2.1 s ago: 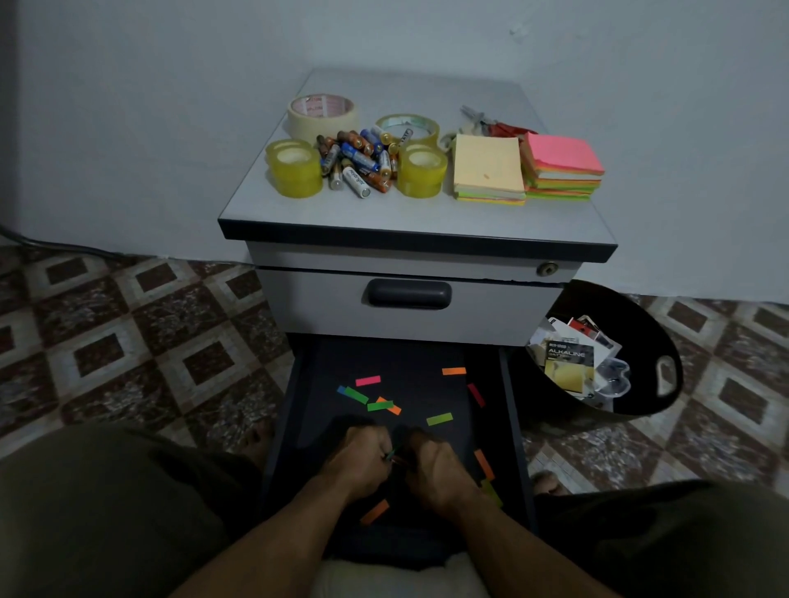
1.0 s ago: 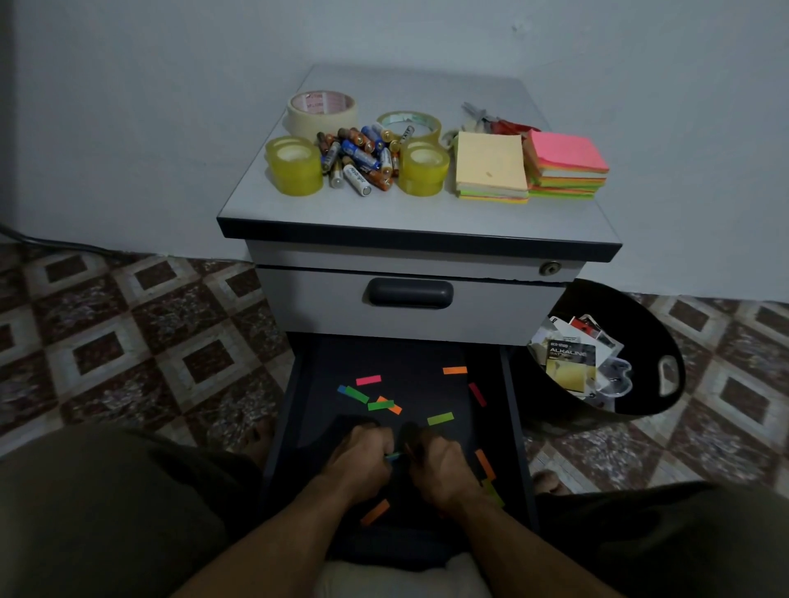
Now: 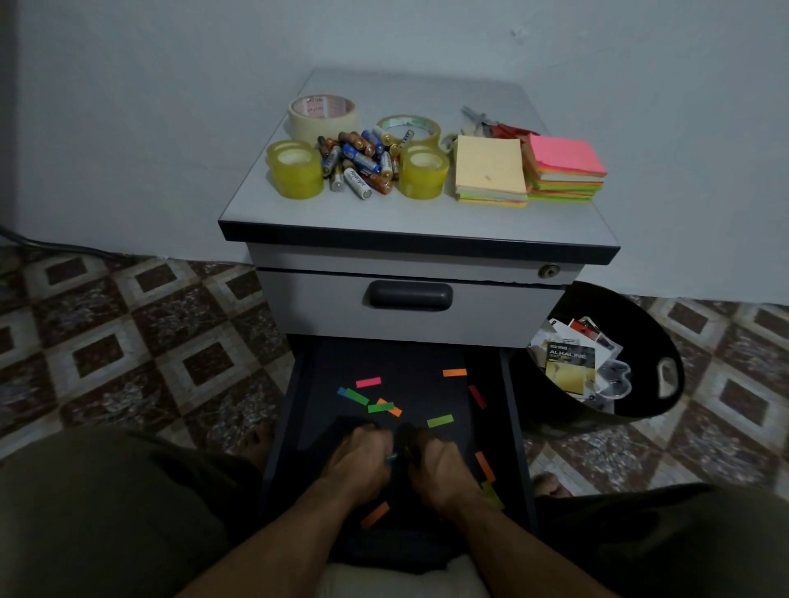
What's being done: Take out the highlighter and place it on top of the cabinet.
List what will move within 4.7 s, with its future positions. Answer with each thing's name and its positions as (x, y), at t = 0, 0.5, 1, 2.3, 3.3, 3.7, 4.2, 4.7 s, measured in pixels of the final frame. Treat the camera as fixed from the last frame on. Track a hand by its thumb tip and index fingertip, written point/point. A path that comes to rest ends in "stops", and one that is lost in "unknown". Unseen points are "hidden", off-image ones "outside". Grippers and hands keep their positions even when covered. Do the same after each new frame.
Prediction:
blue-topped stack of sticky flags: (393, 456) (392, 452) (397, 416) (484, 200) (476, 221) (475, 227) (476, 226) (485, 222)
yellow-topped stack of sticky flags: hidden (409, 449) (408, 427) (528, 212) (520, 216) (519, 217) (520, 216) (512, 216)
left hand: (387, 456)/(390, 455) (378, 457)/(386, 453) (398, 435)/(398, 426) (489, 220)/(474, 218) (475, 217)/(468, 206) (492, 225)/(468, 211) (490, 213)/(474, 208) (484, 202)/(478, 211)
right hand: (406, 458)/(404, 449) (414, 453)/(414, 454) (409, 434)/(407, 433) (538, 229)/(542, 233) (535, 214)/(540, 216) (523, 209)/(530, 215) (533, 208)/(540, 211) (523, 208)/(527, 213)

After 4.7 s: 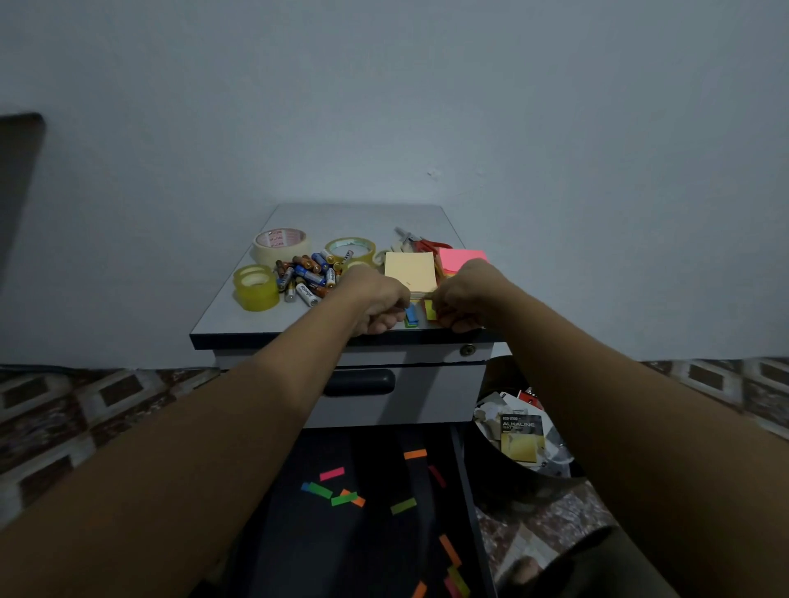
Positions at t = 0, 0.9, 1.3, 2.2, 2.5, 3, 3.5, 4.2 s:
orange sticky flag: outside outside outside (342, 550) (337, 534) (333, 527) (327, 519) (314, 523)
magenta sticky flag: (451, 587) (451, 587) (451, 587) (451, 587) (451, 587) (451, 587) (397, 562) (370, 548)
yellow-green sticky flag: (459, 581) (459, 581) (459, 581) (459, 581) (459, 581) (412, 548) (412, 547) (410, 520)
left hand: (404, 302)/(402, 309) (366, 385)/(366, 400) (348, 560)/(335, 563) (348, 566)/(322, 559) (337, 540)/(322, 564) (338, 531)/(329, 556) (336, 533)/(329, 555) (334, 516)/(336, 493)
right hand: (434, 304)/(438, 308) (446, 402)/(440, 417) (418, 527)/(423, 516) (428, 539)/(428, 492) (428, 524)/(435, 518) (413, 522)/(419, 519) (424, 595)/(424, 585) (413, 526)/(415, 496)

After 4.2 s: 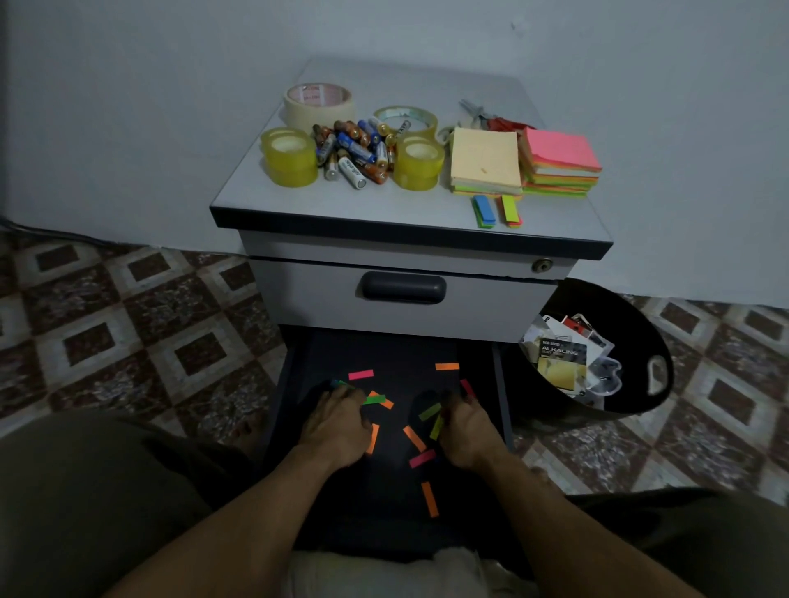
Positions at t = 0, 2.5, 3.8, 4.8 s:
orange sticky flag: (446, 366) (415, 415) stops
pink sticky flag: (360, 375) hidden (356, 424) hidden
green sticky flag: (343, 383) (368, 437) (369, 441) (362, 437)
yellow-green sticky flag: (430, 412) (416, 436) (417, 444) hidden
yellow-green sticky flag: (436, 427) (419, 462) (420, 462) hidden
left hand: (363, 415)/(366, 394) (348, 430)/(356, 431) (343, 436)/(343, 441) (348, 433)/(342, 426)
right hand: (442, 434)/(444, 407) (413, 440)/(410, 431) (415, 437)/(408, 429) (412, 442)/(417, 423)

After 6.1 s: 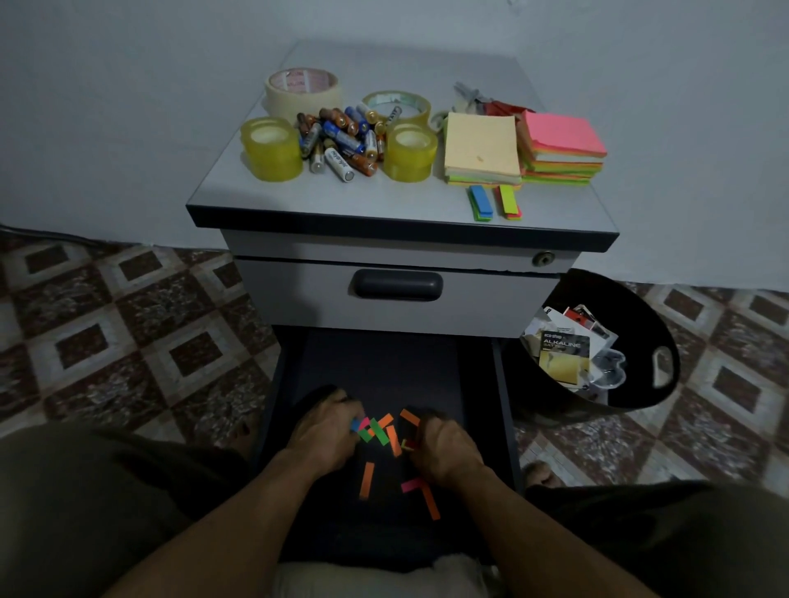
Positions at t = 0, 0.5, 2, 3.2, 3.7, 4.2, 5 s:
orange sticky flag: (366, 480) (366, 480) (366, 480) (365, 450) (371, 453) (376, 461) (382, 457)
green sticky flag: (378, 432) (378, 432) (378, 432) (378, 432) (378, 432) (378, 432) (373, 466)
blue sticky flag: (355, 425) (364, 435) (360, 449) hidden hidden hidden hidden
left hand: (358, 431)/(366, 415) (363, 436)/(370, 430) (362, 455)/(359, 445) (360, 458)/(353, 446) (365, 458)/(363, 446) (372, 455)/(371, 449) (378, 455)/(379, 454)
right hand: (404, 447)/(412, 435) (408, 440)/(410, 435) (418, 434)/(422, 425) (428, 450)/(427, 432) (421, 446)/(420, 430) (429, 453)/(437, 445) (433, 461)/(435, 453)

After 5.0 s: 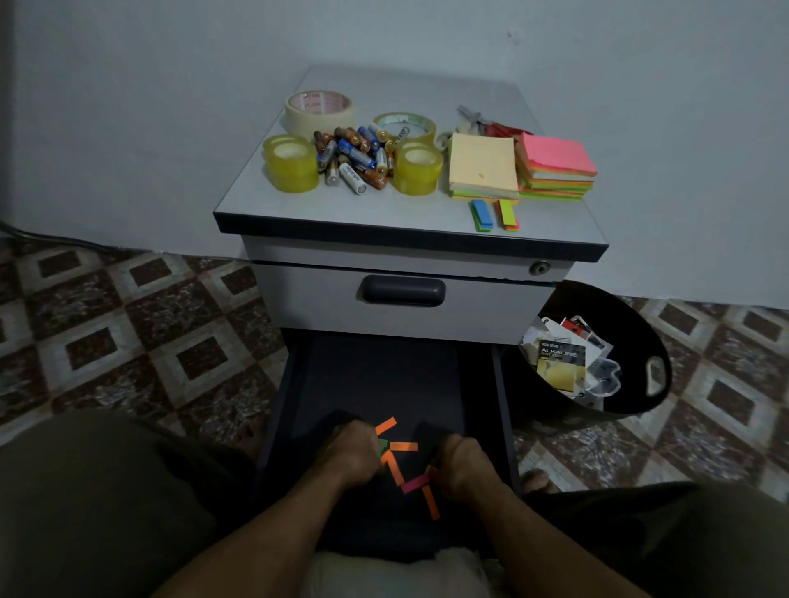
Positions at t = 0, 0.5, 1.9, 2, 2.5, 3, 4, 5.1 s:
blue sticky flag: hidden hidden (378, 445) (376, 445) (371, 442) (372, 450) (375, 453) (365, 432)
left hand: (381, 455)/(382, 454) (376, 445)/(378, 445) (386, 451)/(379, 443) (382, 450)/(377, 442) (375, 445)/(375, 437) (375, 448)/(375, 436) (375, 452)/(373, 449) (358, 436)/(359, 428)
right hand: (434, 462)/(436, 455) (429, 456)/(435, 459) (418, 447)/(418, 441) (412, 446)/(410, 437) (410, 462)/(420, 435) (406, 453)/(407, 444) (396, 456)/(399, 457) (395, 445)/(399, 418)

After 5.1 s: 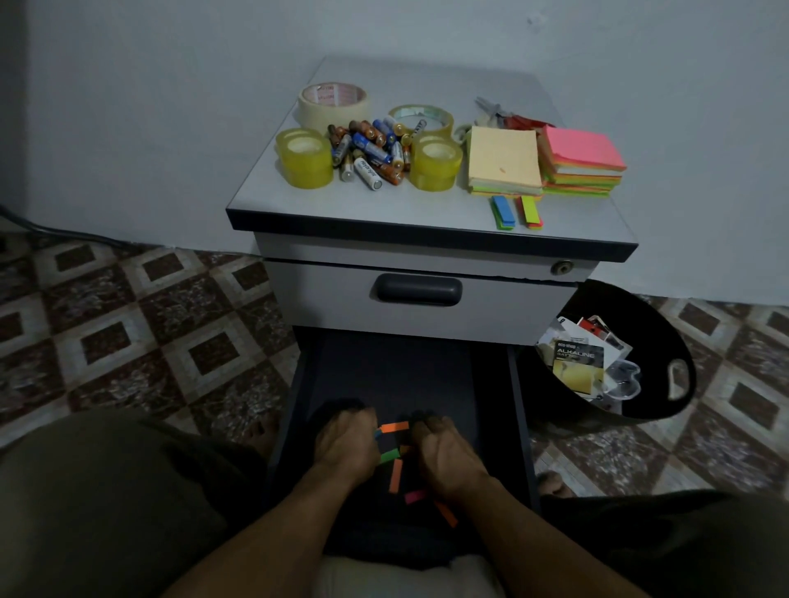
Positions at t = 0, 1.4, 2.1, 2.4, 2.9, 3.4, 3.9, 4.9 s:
left hand: (370, 437)/(371, 428) (382, 436)/(381, 431) (392, 429)/(391, 431) (384, 435)/(382, 439) (373, 437)/(375, 444) stops
right hand: (408, 446)/(412, 419) (418, 441)/(415, 435) (415, 438)/(413, 435) (422, 449)/(423, 438) (431, 490)/(428, 466) (428, 470)/(422, 443) (412, 472)/(415, 460) (407, 465)/(403, 442)

